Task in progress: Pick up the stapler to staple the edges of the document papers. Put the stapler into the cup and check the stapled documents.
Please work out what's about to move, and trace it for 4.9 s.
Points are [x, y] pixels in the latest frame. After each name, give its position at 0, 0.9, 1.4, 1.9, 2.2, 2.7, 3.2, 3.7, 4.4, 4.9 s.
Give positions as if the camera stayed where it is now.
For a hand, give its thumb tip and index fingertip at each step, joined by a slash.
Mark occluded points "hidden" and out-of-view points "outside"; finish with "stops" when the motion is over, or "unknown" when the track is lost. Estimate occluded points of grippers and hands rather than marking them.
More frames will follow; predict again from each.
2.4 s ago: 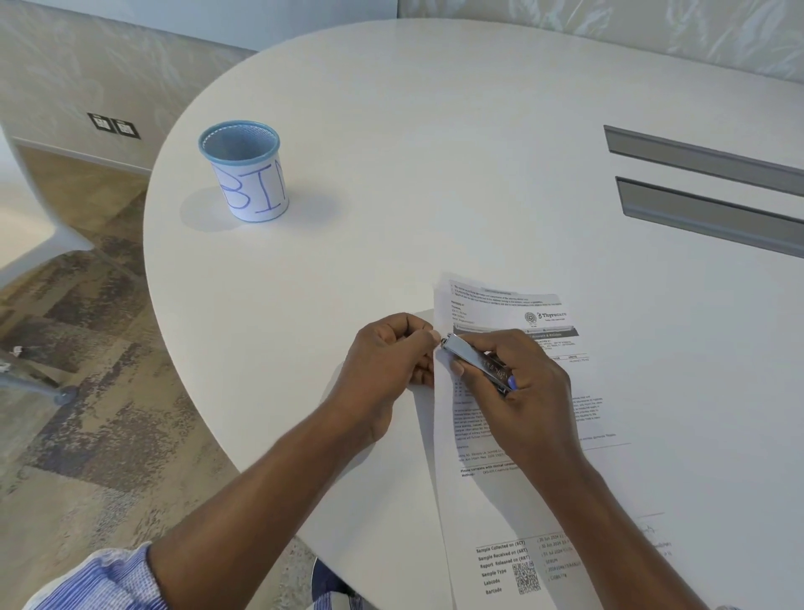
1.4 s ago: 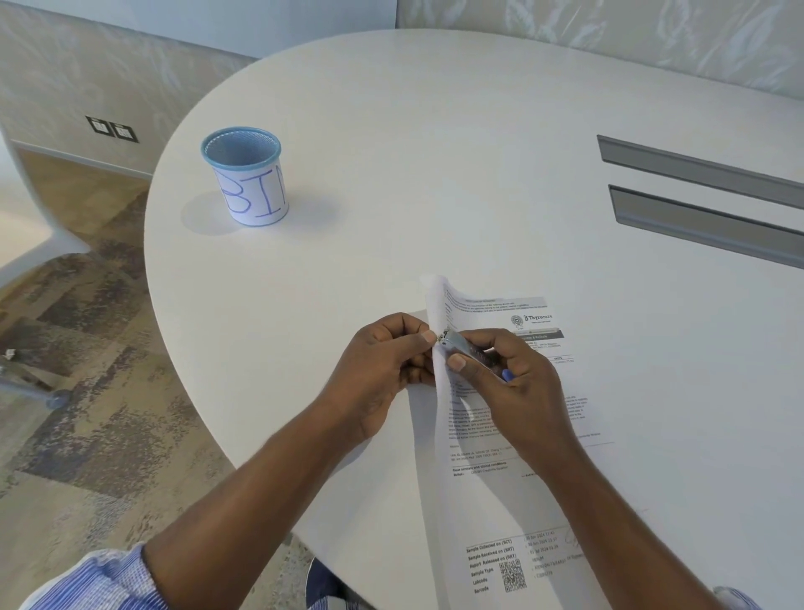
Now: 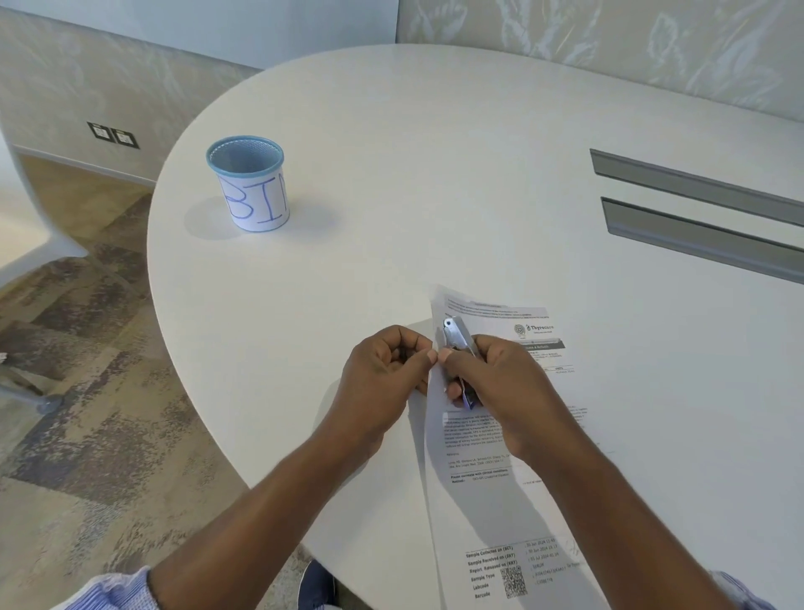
small silver and blue stapler: [462, 355] [460, 346] [471, 347] [401, 314] [328, 211] [254, 106] [235, 108] [236, 108] [300, 126] [570, 312]
printed document papers: [515, 465] [529, 398] [524, 410] [458, 401] [419, 363] [415, 343] [415, 337] [412, 341] [415, 342] [432, 375]
left hand: [433, 351]/[433, 362] [419, 360]/[414, 379] [405, 370]/[405, 383] [362, 314]/[359, 326] [322, 284]/[316, 298] [319, 282]/[311, 301] [321, 284]/[307, 302] [321, 283]/[309, 301] [315, 281]/[313, 295] [341, 282]/[338, 293]
right hand: [442, 352]/[441, 365] [446, 359]/[458, 369] [453, 340]/[453, 358] [407, 318]/[408, 329] [357, 235]/[362, 243] [285, 138]/[287, 139] [263, 149]/[276, 145] [252, 150]/[275, 144] [321, 134]/[325, 151] [534, 291]/[541, 314]

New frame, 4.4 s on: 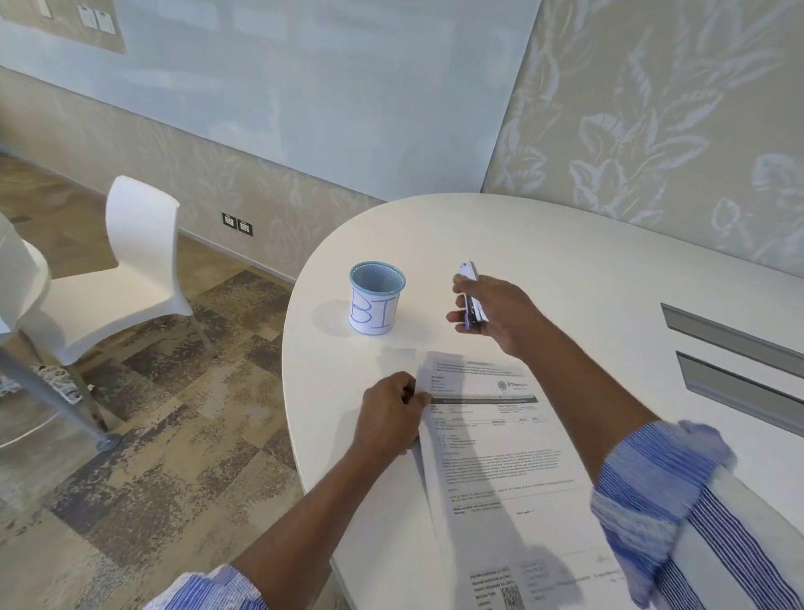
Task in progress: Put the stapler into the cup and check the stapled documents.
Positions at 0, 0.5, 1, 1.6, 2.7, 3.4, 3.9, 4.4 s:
small silver and blue stapler: [471, 296] [713, 509] outside outside stops
printed document papers: [505, 475] [521, 515] [537, 527] [589, 535] [602, 509] [698, 376] [641, 390] [642, 396]
left hand: [420, 394]/[416, 407] [445, 401]/[442, 411] [471, 406]/[470, 414] [518, 396]/[497, 397] [535, 382]/[527, 392] [601, 306]/[601, 283] [549, 363]/[564, 346] [562, 319]/[565, 299]
right hand: [455, 282]/[454, 294] [631, 452]/[636, 477] [750, 598]/[696, 572] [659, 526]/[653, 532] [702, 535]/[683, 519] [778, 433]/outside [693, 442]/[715, 408] [707, 443]/[705, 420]

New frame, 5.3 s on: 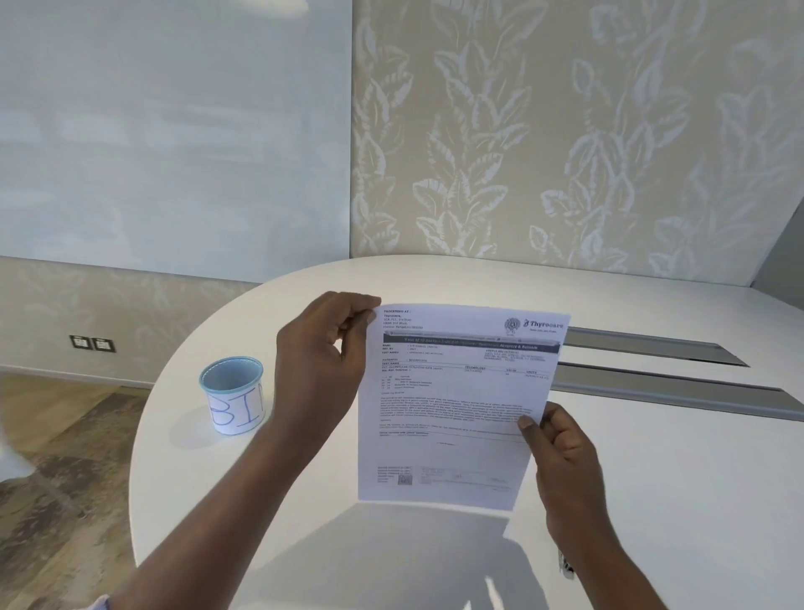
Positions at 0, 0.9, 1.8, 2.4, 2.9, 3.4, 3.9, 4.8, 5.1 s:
small silver and blue stapler: [565, 558] [565, 530] [471, 467] [441, 441] [439, 442] [457, 445] [454, 449] [436, 441] [436, 443]
printed document papers: [452, 406] [418, 560] [453, 601] [457, 599] [446, 601] [439, 604] [439, 603] [430, 600] [429, 602]
left hand: [356, 315]/[371, 307] [336, 449]/[344, 451] [380, 456]/[391, 461] [400, 458]/[402, 466] [403, 457]/[402, 471] [399, 460]/[396, 474] [398, 462]/[396, 474] [411, 447]/[414, 458] [412, 448]/[414, 458]
right hand: [522, 419]/[513, 411] [541, 517]/[588, 525] [458, 471]/[461, 454] [438, 456]/[437, 457] [433, 457]/[439, 459] [441, 442]/[444, 435] [457, 418]/[434, 434] [431, 464]/[426, 435] [432, 466]/[428, 439]

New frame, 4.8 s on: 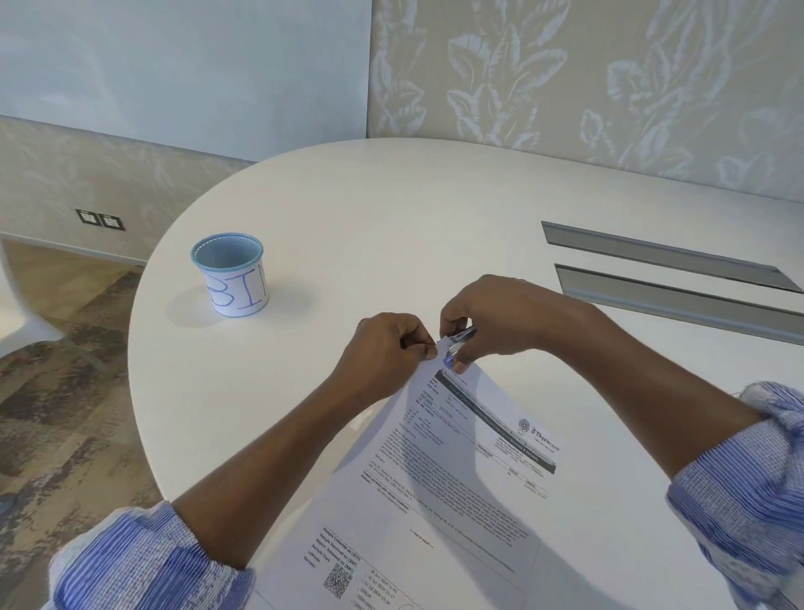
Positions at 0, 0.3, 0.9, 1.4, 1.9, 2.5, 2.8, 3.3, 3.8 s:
small silver and blue stapler: [460, 342] [459, 344] [456, 340] [456, 338] [561, 354] [644, 397] [659, 416] stops
printed document papers: [433, 491] [432, 492] [434, 490] [430, 488] [429, 467] [436, 464] [439, 462] [464, 410] [446, 396]
left hand: [426, 346]/[428, 357] [427, 347]/[428, 357] [424, 346]/[425, 357] [419, 344]/[417, 354] [388, 338]/[388, 349] [384, 340]/[383, 349] [382, 340]/[384, 344] [395, 374]/[388, 315] [386, 377]/[391, 351]
right hand: [447, 365]/[443, 335] [448, 367]/[446, 339] [443, 362]/[445, 339] [436, 356]/[440, 335] [550, 362]/[557, 352] [623, 391]/[656, 404] [549, 390]/[578, 375] [532, 380]/[532, 376] [500, 388]/[501, 374]

